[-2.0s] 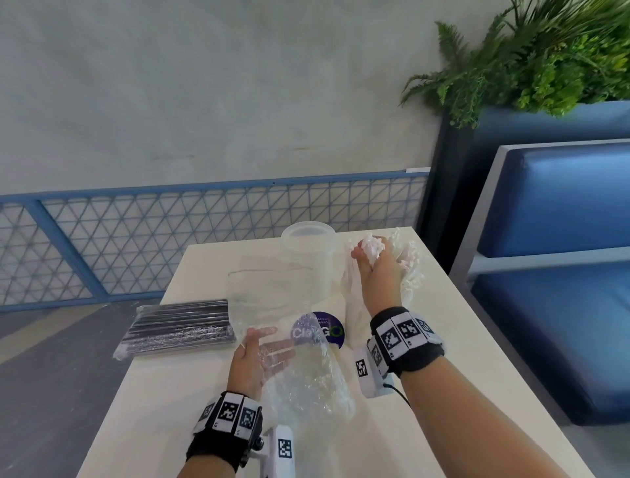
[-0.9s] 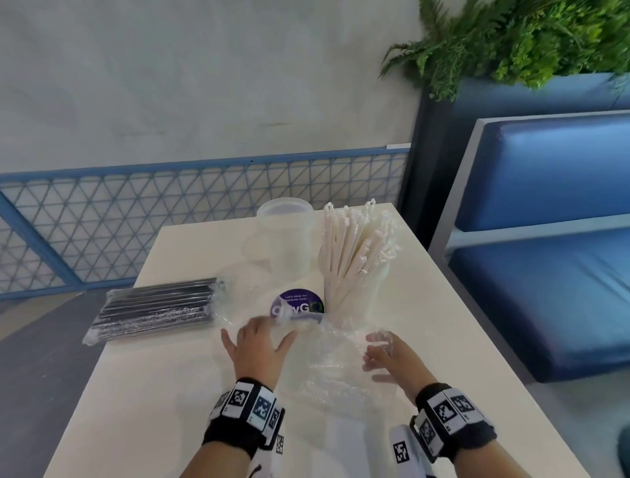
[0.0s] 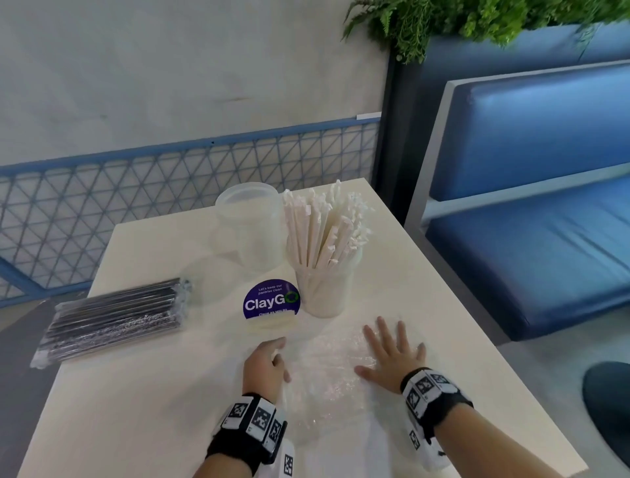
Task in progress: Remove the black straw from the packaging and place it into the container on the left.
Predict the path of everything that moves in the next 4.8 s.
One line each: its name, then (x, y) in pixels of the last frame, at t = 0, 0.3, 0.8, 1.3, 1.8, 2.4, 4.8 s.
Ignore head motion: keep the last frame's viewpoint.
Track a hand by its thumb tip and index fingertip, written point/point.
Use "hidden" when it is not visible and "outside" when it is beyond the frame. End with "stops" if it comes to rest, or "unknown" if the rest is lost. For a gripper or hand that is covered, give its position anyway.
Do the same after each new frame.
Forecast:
bundle of white wrapped straws: (325, 241) (325, 241) (325, 241) (320, 233) (326, 200) (330, 240) (340, 241)
left hand: (272, 359)/(285, 340) (276, 366)/(278, 356) (297, 272)/(279, 205) (326, 276)/(320, 240) (336, 215)/(322, 186) (335, 263)/(325, 218) unknown
right hand: (356, 369)/(367, 328) (361, 375)/(373, 322) (336, 262)/(376, 200) (306, 258)/(325, 204) (324, 198)/(344, 167) (323, 265)/(342, 200) unknown

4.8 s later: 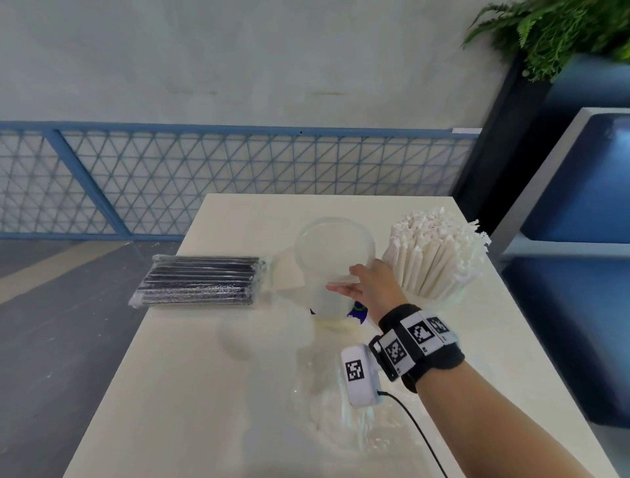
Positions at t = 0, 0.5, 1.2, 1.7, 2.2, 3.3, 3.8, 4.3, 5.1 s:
clear pack of black straws: (201, 280) (201, 280) (201, 280) (202, 276) (186, 267) (220, 339) (218, 340) (227, 336) (205, 344)

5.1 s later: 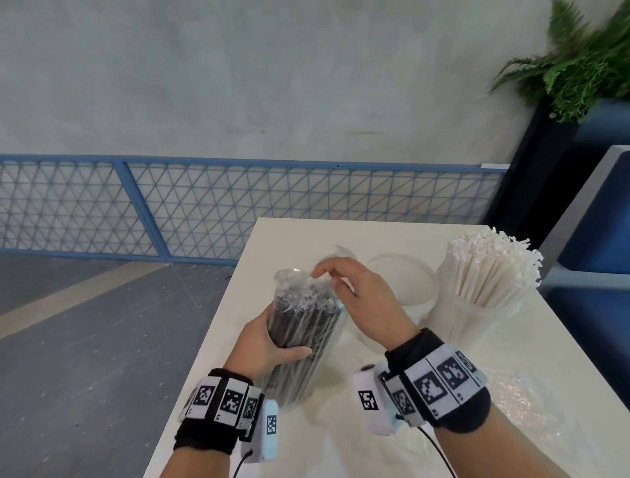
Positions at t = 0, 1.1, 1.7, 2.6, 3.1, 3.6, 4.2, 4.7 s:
clear pack of black straws: (299, 333) (304, 331) (306, 334) (311, 332) (311, 333) (313, 332) (309, 323) (311, 310)
bunch of black wrapped straws: hidden hidden hidden (342, 281) (347, 269) (352, 258) (422, 235) (500, 219)
left hand: (312, 352)/(298, 309) (315, 361)/(306, 314) (317, 361)/(305, 318) (331, 355)/(318, 303) (325, 348)/(313, 309) (325, 344)/(313, 307) (318, 321)/(307, 300) (317, 304)/(304, 288)
right hand: (336, 279)/(314, 276) (316, 321)/(307, 285) (319, 299)/(318, 302) (326, 282)/(336, 276) (322, 278)/(331, 264) (324, 267)/(330, 254) (419, 208)/(415, 210) (499, 193)/(495, 201)

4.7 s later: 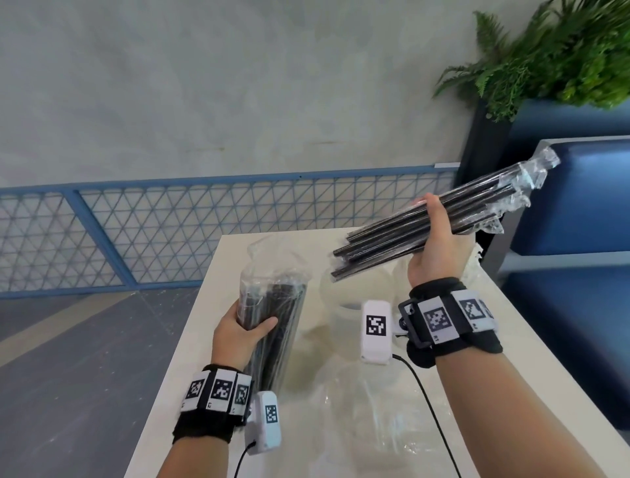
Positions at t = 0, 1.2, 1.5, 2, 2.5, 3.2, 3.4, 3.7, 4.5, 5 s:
clear pack of black straws: (270, 325) (265, 339) (261, 342) (257, 344) (260, 343) (271, 342) (273, 340) (274, 340) (274, 340) (271, 334)
bunch of black wrapped straws: (433, 219) (359, 286) (359, 286) (359, 286) (359, 286) (359, 286) (359, 286) (359, 286) (359, 286) hidden
bunch of black wrapped straws: hidden hidden hidden hidden (277, 315) (295, 298) (296, 292) (300, 296) (330, 262) (385, 252)
left hand: (276, 319)/(262, 304) (283, 355)/(256, 312) (275, 348)/(251, 315) (276, 353)/(255, 317) (280, 362)/(257, 318) (284, 354)/(266, 314) (290, 352)/(269, 313) (291, 355)/(271, 315) (286, 356)/(268, 320) (282, 346)/(265, 320)
right hand: (427, 195)/(430, 202) (287, 295)/(294, 269) (292, 313)/(280, 277) (258, 313)/(270, 274) (258, 330)/(264, 293) (272, 279)/(287, 264) (280, 289)/(291, 267) (278, 312)/(293, 299) (311, 262)/(316, 256) (377, 227)/(379, 226)

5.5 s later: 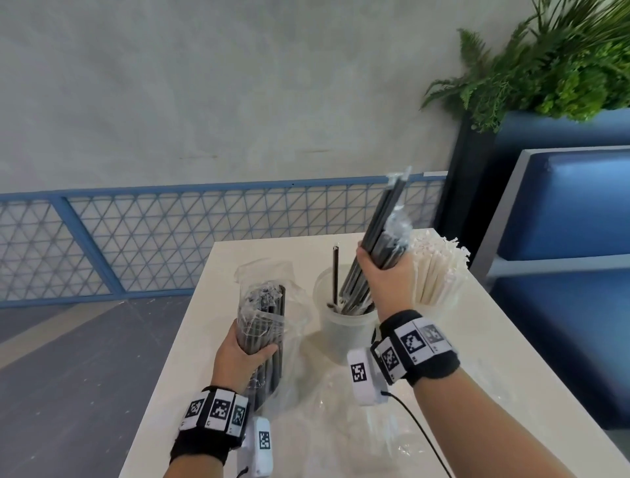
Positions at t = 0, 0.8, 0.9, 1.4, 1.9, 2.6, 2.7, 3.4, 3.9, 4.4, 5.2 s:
clear pack of black straws: (264, 337) (260, 337) (259, 337) (261, 337) (261, 340) (266, 350) (267, 351) (268, 347) (273, 345) (281, 349) (256, 337)
bunch of black wrapped straws: (376, 248) (354, 287) (350, 291) (348, 288) (348, 289) hidden hidden hidden hidden hidden hidden
bunch of black wrapped straws: hidden hidden hidden hidden hidden (282, 321) (285, 322) (304, 304) (332, 282) (305, 282) (363, 251)
left hand: (276, 349)/(259, 322) (273, 348)/(255, 323) (273, 348)/(255, 323) (273, 350)/(256, 323) (272, 353)/(256, 329) (276, 361)/(266, 339) (276, 362)/(265, 339) (277, 354)/(266, 335) (282, 353)/(270, 339) (282, 364)/(274, 339) (266, 348)/(256, 335)
right hand: (360, 246)/(372, 243) (350, 279)/(345, 265) (345, 276)/(354, 256) (345, 290)/(343, 273) (340, 269)/(350, 250) (262, 338)/(270, 307) (262, 336)/(271, 312) (289, 286)/(294, 287) (335, 241)/(343, 236) (284, 278)/(289, 263) (352, 234)/(362, 224)

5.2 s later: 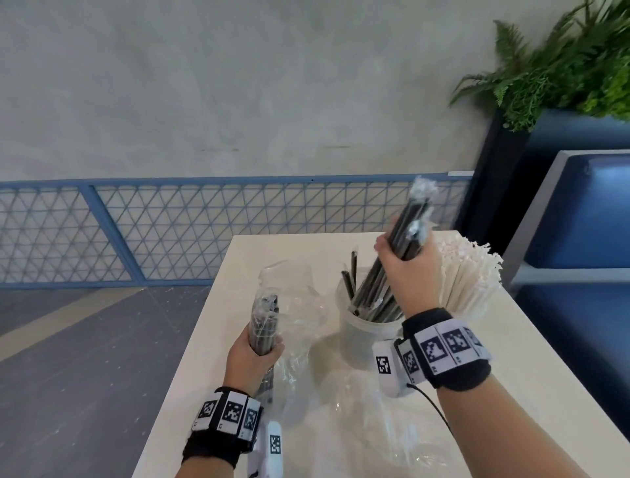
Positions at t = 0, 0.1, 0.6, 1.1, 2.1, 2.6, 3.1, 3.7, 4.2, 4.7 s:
clear pack of black straws: (276, 335) (274, 335) (274, 336) (276, 335) (277, 335) (282, 342) (282, 345) (294, 346) (302, 337) (282, 333)
bunch of black wrapped straws: (392, 254) (379, 267) (378, 277) (374, 269) (374, 264) (364, 288) hidden hidden hidden hidden
bunch of black wrapped straws: (264, 330) (262, 330) (263, 331) (264, 330) (265, 331) (274, 338) (289, 332) (309, 312) (349, 276) (415, 241)
left hand: (284, 346)/(275, 334) (282, 347)/(273, 335) (283, 348)/(274, 333) (284, 349)/(275, 336) (284, 350)/(275, 334) (295, 351)/(284, 334) (318, 378)/(292, 328) (313, 364)/(300, 363) (316, 359)/(303, 352) (283, 346)/(280, 336)
right hand: (380, 235)/(392, 226) (369, 253)/(378, 243) (376, 284)/(401, 254) (339, 299)/(405, 251) (356, 251)/(383, 221) (297, 310)/(293, 297) (263, 352)/(275, 322) (276, 318)/(291, 296) (337, 252)/(348, 251) (408, 206)/(416, 208)

